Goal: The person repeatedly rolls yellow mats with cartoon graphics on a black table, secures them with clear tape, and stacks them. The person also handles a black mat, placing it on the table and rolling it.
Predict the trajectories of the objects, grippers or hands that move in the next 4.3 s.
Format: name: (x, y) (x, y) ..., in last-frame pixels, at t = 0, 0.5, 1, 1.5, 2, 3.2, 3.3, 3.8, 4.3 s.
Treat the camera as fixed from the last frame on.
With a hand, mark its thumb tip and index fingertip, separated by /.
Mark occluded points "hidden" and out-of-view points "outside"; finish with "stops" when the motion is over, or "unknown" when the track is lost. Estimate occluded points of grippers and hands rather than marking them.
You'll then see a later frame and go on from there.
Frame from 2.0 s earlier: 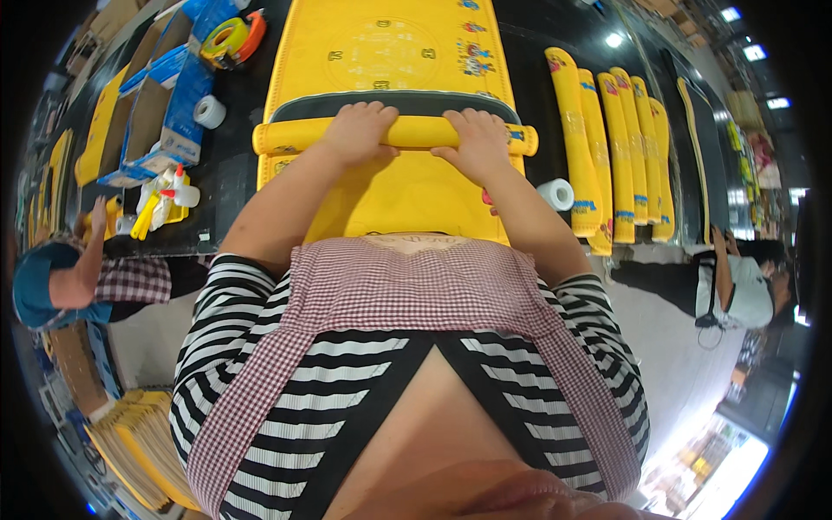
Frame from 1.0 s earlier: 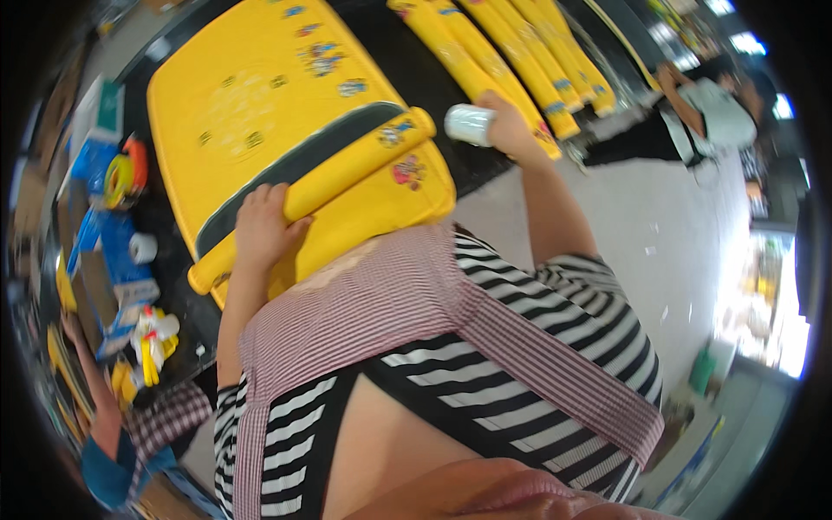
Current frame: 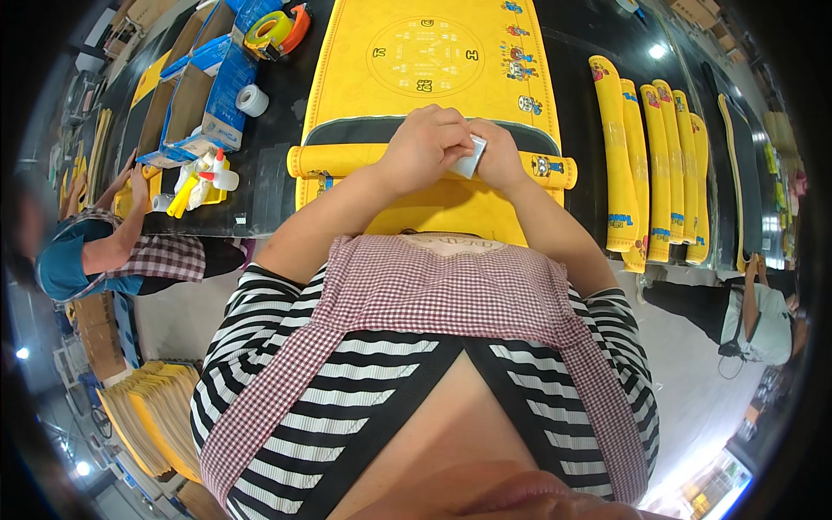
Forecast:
rolled yellow cartoon mat: (432, 164) (436, 171) (429, 164) (436, 145) (434, 168) (433, 127) (436, 113) (437, 79) (446, 135)
clear tape roll: (468, 155) (450, 207) (444, 180) (449, 139) (437, 202) (444, 146) (445, 163) (437, 66) (452, 167)
left hand: (463, 153)/(469, 143) (452, 121)/(447, 119) (408, 155)/(411, 143) (418, 165)/(418, 130) (427, 154)/(437, 150) (413, 141)/(414, 106) (416, 127)/(417, 94) (422, 90)/(421, 61) (424, 142)/(431, 113)
right hand: (456, 147)/(457, 139) (445, 177)/(477, 114) (453, 163)/(449, 118) (447, 147)/(443, 125) (446, 184)/(449, 118) (441, 153)/(431, 119) (441, 160)/(433, 128) (434, 78)/(434, 58) (448, 165)/(440, 130)

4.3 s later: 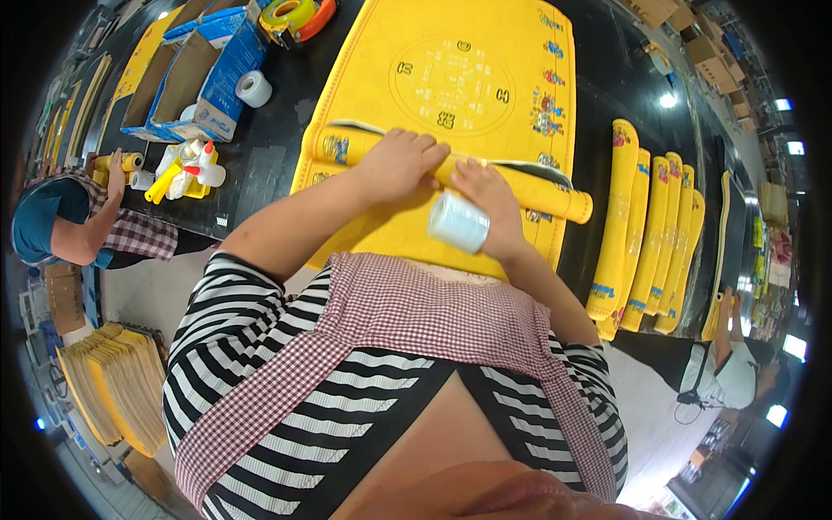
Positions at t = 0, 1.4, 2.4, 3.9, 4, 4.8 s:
rolled yellow cartoon mat: (452, 170) (475, 84) (648, 246) stops
clear tape roll: (458, 221) (485, 203) (576, 256) (580, 267) stops
yellow cartoon mat with black backing: (449, 110) (449, 110) (449, 110) (452, 115) (451, 115) (499, 35)
left hand: (431, 180)/(445, 151) (476, 103)/(460, 71) (359, 274)/(371, 260) (293, 204)/(310, 210) (302, 192)/(315, 196) unknown
right hand: (452, 213)/(452, 174) (475, 193)/(470, 178) (592, 256)/(588, 250) (548, 257)/(535, 250) (548, 248)/(538, 241) unknown

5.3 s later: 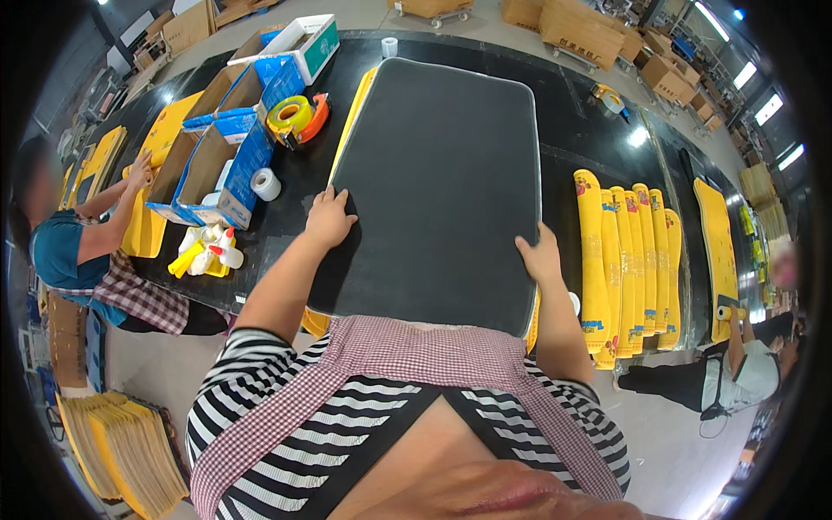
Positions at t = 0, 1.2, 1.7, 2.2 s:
yellow cartoon mat with black backing: (435, 182) (426, 192) (425, 198) (422, 221)
left hand: (354, 213)/(347, 184) (322, 307)/(331, 296) (388, 265)/(398, 244) (388, 304)/(395, 286)
right hand: (517, 236)/(538, 218) (515, 336)/(512, 309) (480, 272)/(481, 248) (458, 314)/(455, 294)

